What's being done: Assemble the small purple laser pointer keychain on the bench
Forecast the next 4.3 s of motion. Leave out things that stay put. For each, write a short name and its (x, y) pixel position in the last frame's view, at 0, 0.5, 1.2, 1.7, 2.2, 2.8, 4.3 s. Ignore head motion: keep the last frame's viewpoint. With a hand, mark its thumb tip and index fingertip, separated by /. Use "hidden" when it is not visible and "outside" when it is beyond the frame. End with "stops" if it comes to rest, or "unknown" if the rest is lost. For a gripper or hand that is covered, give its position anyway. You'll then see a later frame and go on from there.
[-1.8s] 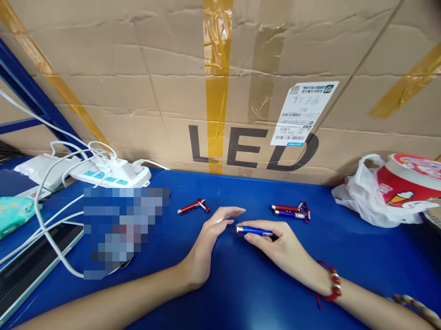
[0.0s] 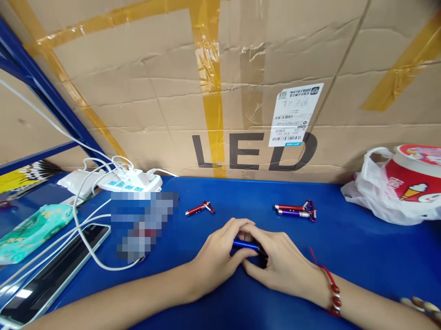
blue laser pointer keychain: (247, 245) (232, 238) (209, 224) (196, 215) stops
purple laser pointer keychain: (294, 214) (294, 214) (294, 214) (294, 214) (283, 214) (242, 242) (251, 240)
left hand: (253, 249)/(256, 226) (235, 240)/(238, 220) (203, 217)/(212, 212) (237, 239)/(240, 231) (241, 255)/(248, 252) (233, 235)/(238, 233) (244, 241)/(243, 246)
right hand: (251, 256)/(235, 238) (244, 253)/(230, 233) (243, 250)/(234, 243) (260, 234)/(250, 225) (297, 224)/(284, 219) (245, 243)/(235, 240) (248, 236)/(258, 254)

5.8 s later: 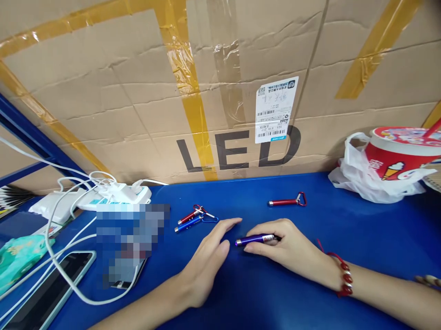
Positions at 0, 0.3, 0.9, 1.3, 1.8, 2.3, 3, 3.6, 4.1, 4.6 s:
left hand: (228, 236)/(241, 221) (234, 241)/(245, 223) (234, 245)/(244, 227) (224, 226)/(240, 221) (234, 249)/(246, 228) (240, 248)/(251, 232) (233, 236)/(245, 232) (229, 231)/(239, 221) stops
right hand: (242, 247)/(240, 244) (243, 247)/(238, 244) (243, 244)/(236, 240) (242, 246)/(235, 242) (243, 246)/(231, 239) (242, 250)/(234, 245) (242, 252)/(237, 245) (248, 239)/(241, 233) (247, 246)/(237, 237) (246, 242)/(237, 240)

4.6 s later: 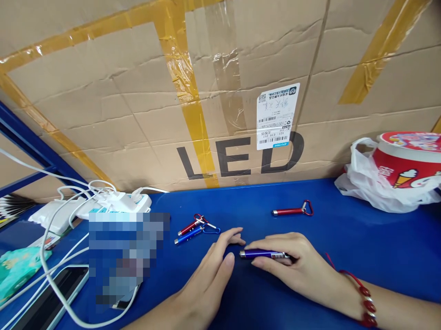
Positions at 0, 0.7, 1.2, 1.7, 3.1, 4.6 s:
purple laser pointer keychain: (264, 254) (264, 265) (263, 268) (264, 255) (260, 251) (260, 256)
left hand: (233, 248)/(241, 231) (234, 248)/(242, 233) (235, 250)/(245, 238) (224, 236)/(242, 235) (228, 239)/(246, 237) (227, 241)/(246, 239)
right hand: (250, 259)/(240, 255) (246, 284)/(244, 273) (246, 283)/(244, 275) (248, 262)/(242, 260) (249, 257)/(239, 249) (247, 264)/(241, 261)

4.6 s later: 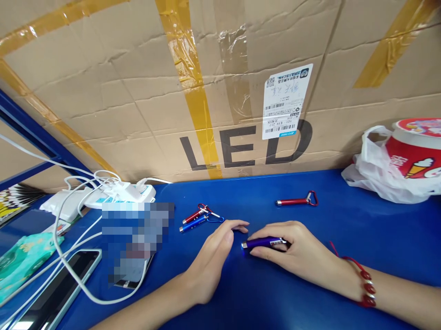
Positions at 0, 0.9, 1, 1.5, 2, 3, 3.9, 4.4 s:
purple laser pointer keychain: (264, 243) (263, 239) (264, 239) (266, 241) (267, 239) (265, 246) (258, 252) (258, 253)
left hand: (232, 228)/(250, 227) (235, 230)/(252, 229) (236, 231)/(252, 230) (236, 229)/(251, 228) (235, 230)/(250, 229) (218, 207)/(239, 217) (230, 216)/(234, 222) (234, 221)/(235, 229)
right hand: (250, 249)/(244, 247) (251, 246)/(242, 238) (251, 245)/(243, 237) (253, 250)/(244, 242) (254, 243)/(246, 237) (251, 255)/(244, 249) (255, 258)/(240, 252) (257, 262)/(241, 254)

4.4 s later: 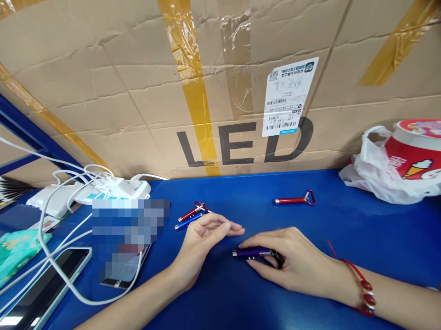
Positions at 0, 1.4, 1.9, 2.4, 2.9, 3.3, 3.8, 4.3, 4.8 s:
purple laser pointer keychain: (255, 253) (255, 252) (254, 252) (254, 253) (254, 253) (254, 253) (248, 247) (234, 247) (228, 237)
left hand: (232, 220)/(232, 228) (226, 214)/(232, 213) (226, 213)/(231, 220) (228, 215)/(235, 225) (230, 220)/(233, 227) (230, 222)/(229, 228) (243, 243)/(237, 235) (240, 246)/(243, 229) (224, 241)/(238, 230)
right hand: (254, 261)/(237, 253) (251, 259)/(236, 252) (250, 260)/(237, 252) (251, 259)/(237, 252) (250, 261)/(235, 254) (248, 260)/(236, 256) (251, 252)/(236, 247) (252, 241)/(239, 237) (250, 242)/(239, 242)

